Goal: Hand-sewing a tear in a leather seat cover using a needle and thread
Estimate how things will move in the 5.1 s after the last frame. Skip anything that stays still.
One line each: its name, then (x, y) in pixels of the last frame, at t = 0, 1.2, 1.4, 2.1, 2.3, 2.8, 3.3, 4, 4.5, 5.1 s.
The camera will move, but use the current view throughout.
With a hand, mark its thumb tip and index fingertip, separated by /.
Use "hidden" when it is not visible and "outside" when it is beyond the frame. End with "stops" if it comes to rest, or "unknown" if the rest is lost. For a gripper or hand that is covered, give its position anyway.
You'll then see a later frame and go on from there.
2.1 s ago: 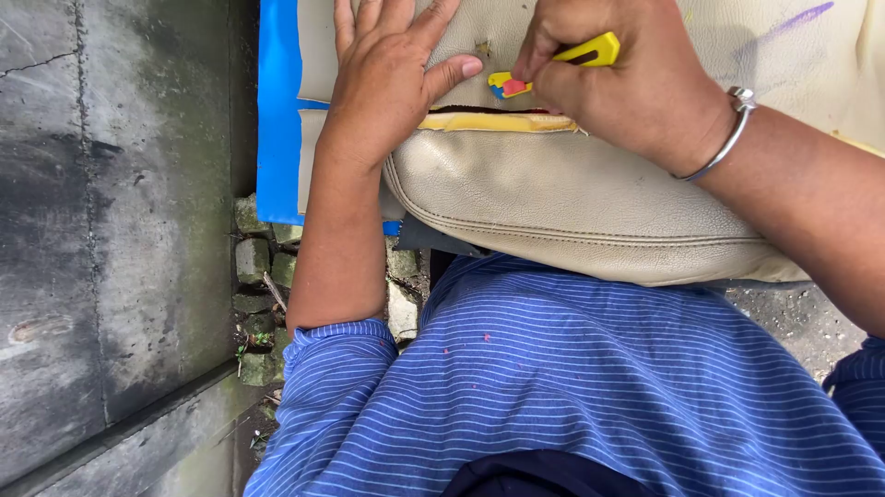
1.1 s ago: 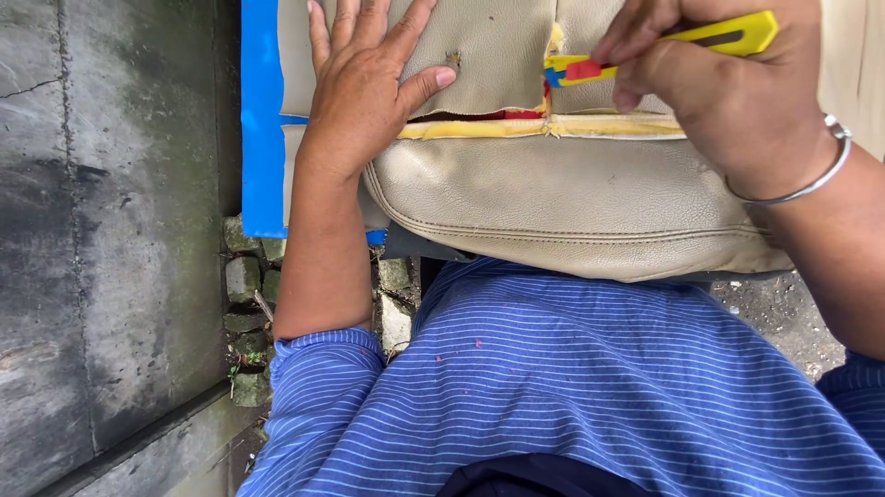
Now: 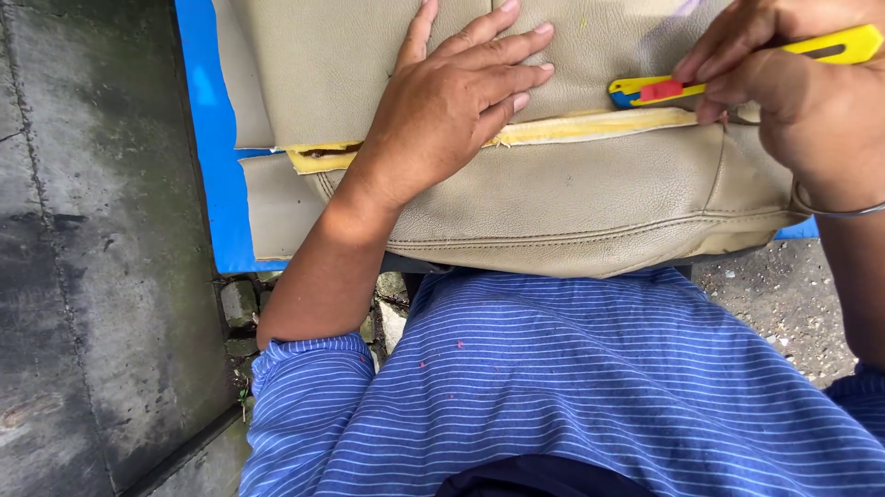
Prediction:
yellow utility knife: (744, 66) (828, 95) (854, 97) (753, 185) (751, 184) (791, 163) (800, 137) (798, 128) (799, 142) (772, 114)
left hand: (527, 98)/(552, 72) (523, 94)/(552, 73) (529, 101)/(550, 71) (596, 92)/(582, 88) (602, 48)/(605, 57) (608, 101)/(595, 102) (614, 95)/(601, 108) (636, 108)/(632, 114) (627, 148)/(622, 123) (547, 131)/(546, 110)
right hand: (719, 88)/(731, 87) (803, 102)/(792, 98) (815, 113)/(812, 101) (689, 202)/(649, 135) (683, 197)/(648, 134) (691, 133)/(712, 119) (705, 103)/(695, 102) (706, 109)/(685, 103) (692, 138)/(665, 114) (651, 118)/(646, 110)

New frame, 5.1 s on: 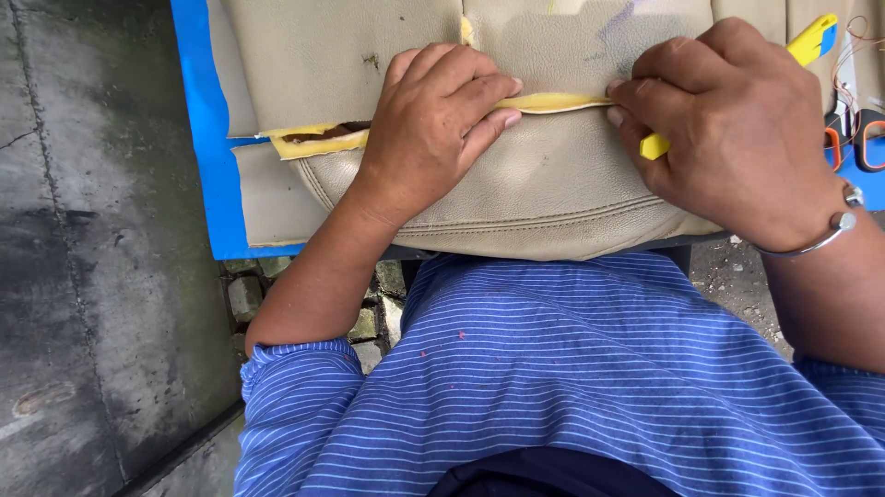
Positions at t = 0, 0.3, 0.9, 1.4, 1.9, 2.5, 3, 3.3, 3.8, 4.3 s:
yellow utility knife: (741, 86) (631, 38) (629, 42) (743, 56) (792, 49) (759, 66) (773, 42) (548, 37) (659, 52) (786, 62)
beige leather seat cover: (512, 113) (508, 111) (505, 104) stops
left hand: (518, 110)/(516, 88) (516, 99)/(511, 101) (516, 101)/(516, 103) (516, 101)/(516, 102) (516, 102)/(516, 104) (516, 99)/(515, 102) (498, 107)/(488, 79) (488, 109)/(472, 97) stops
right hand: (622, 95)/(618, 86) outside/(625, 23) outside/(597, 1) outside outside/(787, 27) outside/(756, 16) outside/(818, 47) outside outside/(633, 1) outside/(806, 2)

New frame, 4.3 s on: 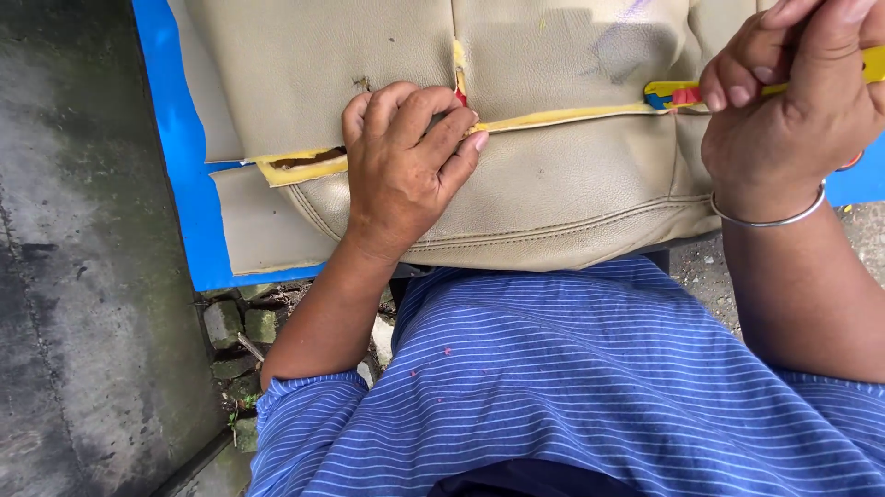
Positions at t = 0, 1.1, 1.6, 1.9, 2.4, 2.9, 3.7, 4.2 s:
yellow utility knife: (769, 83) (492, 64) (317, 117) (333, 128) (348, 105) (417, 101) (503, 55) (538, 74)
beige leather seat cover: (498, 124) (483, 133) (482, 124) (482, 128) (484, 132) (482, 132) (489, 132) (492, 136)
left hand: (482, 129)/(473, 122) (322, 110)/(308, 96) (269, 119)/(273, 79) (272, 117)/(273, 80) (295, 112)/(277, 82) stops
right hand: outside/(783, 27) (416, 97)/(445, 111) (297, 145)/(283, 149) (321, 142)/(306, 147) (333, 124)/(320, 134) (393, 123)/(381, 131) (477, 87)/(455, 84) (515, 89)/(498, 92)

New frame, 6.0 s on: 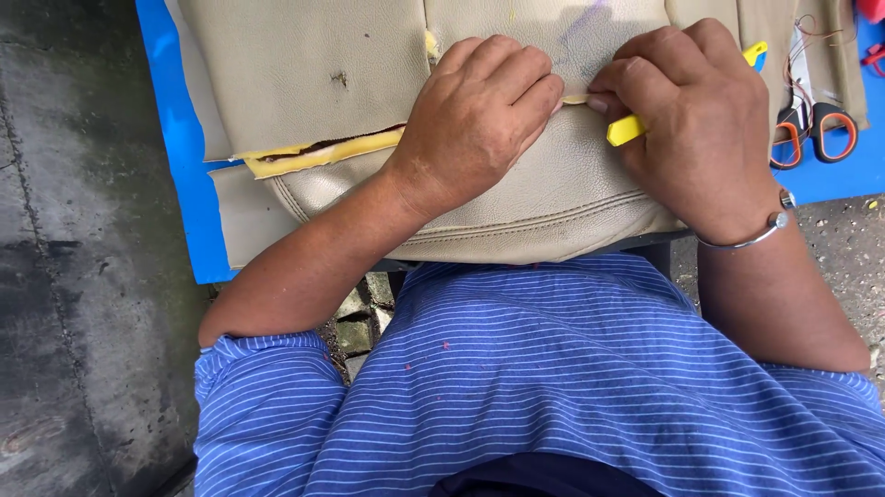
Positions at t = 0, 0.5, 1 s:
yellow utility knife: (689, 94) (764, 56) (831, 23)
left hand: (559, 82)/(539, 98) (568, 90)/(559, 90) (563, 97)/(562, 91)
right hand: (606, 81)/(605, 83) (841, 23)/outside outside

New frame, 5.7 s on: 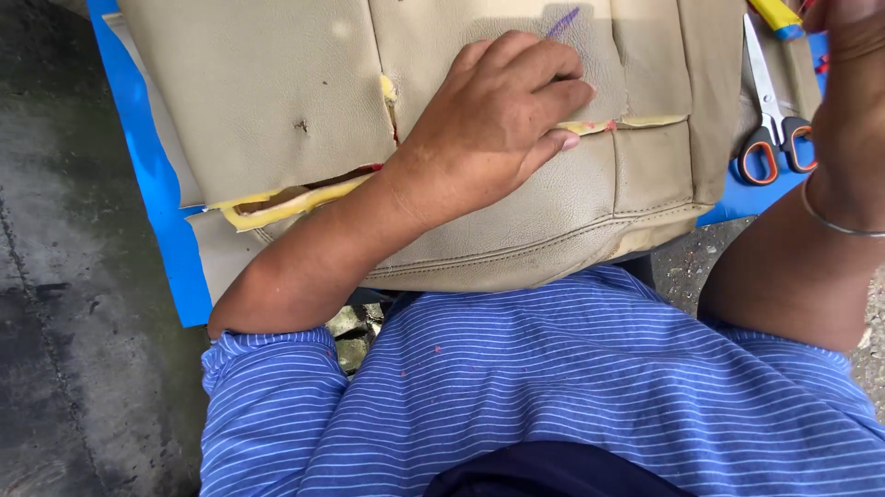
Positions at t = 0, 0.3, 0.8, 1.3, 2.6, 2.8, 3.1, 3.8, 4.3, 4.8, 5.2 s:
sewing needle with thread: hidden (634, 117) (639, 108) (631, 112) (610, 127) (613, 140) (634, 92) (622, 123) (621, 115) (607, 119) (611, 114)
left hand: (568, 143)/(582, 98) (588, 106)/(569, 112) (585, 101)/(577, 100) (592, 99)/(579, 93) (582, 115)/(566, 125) (578, 130)/(562, 131) (580, 142)/(565, 127) (585, 107)/(570, 110) (584, 99)/(565, 110) (587, 100)/(571, 108) (589, 104)/(570, 108)

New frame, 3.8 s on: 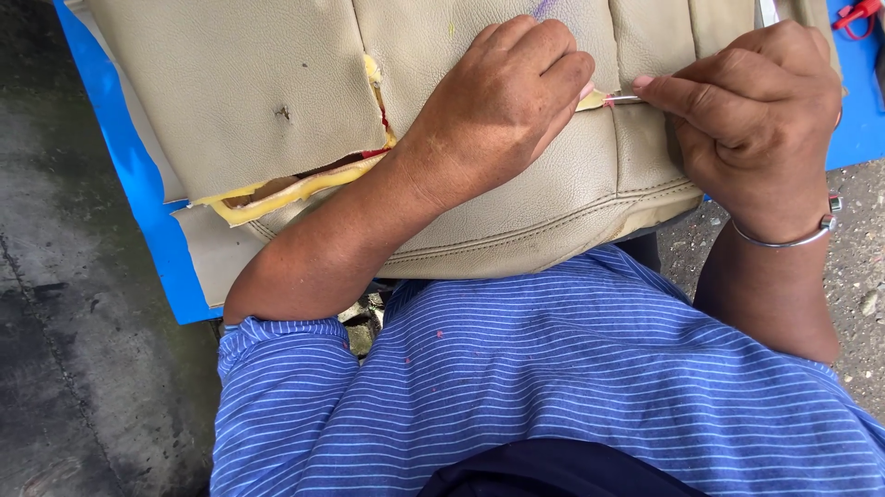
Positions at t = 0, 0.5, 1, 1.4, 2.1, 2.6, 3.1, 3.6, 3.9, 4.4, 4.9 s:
left hand: (585, 81)/(569, 85) (584, 72)/(564, 85) (588, 72)/(571, 82) (590, 77)/(569, 83) (580, 79)/(573, 86) (575, 79)/(566, 83) (568, 77)/(572, 72) stops
right hand: (674, 68)/(638, 81) (646, 49)/(630, 81) (647, 54)/(622, 81) (676, 55)/(634, 76) (631, 61)/(623, 90) (673, 53)/(635, 76) (631, 59)/(626, 89) (677, 53)/(638, 78) (666, 40)/(637, 74) (668, 47)/(632, 77) (680, 51)/(636, 70)

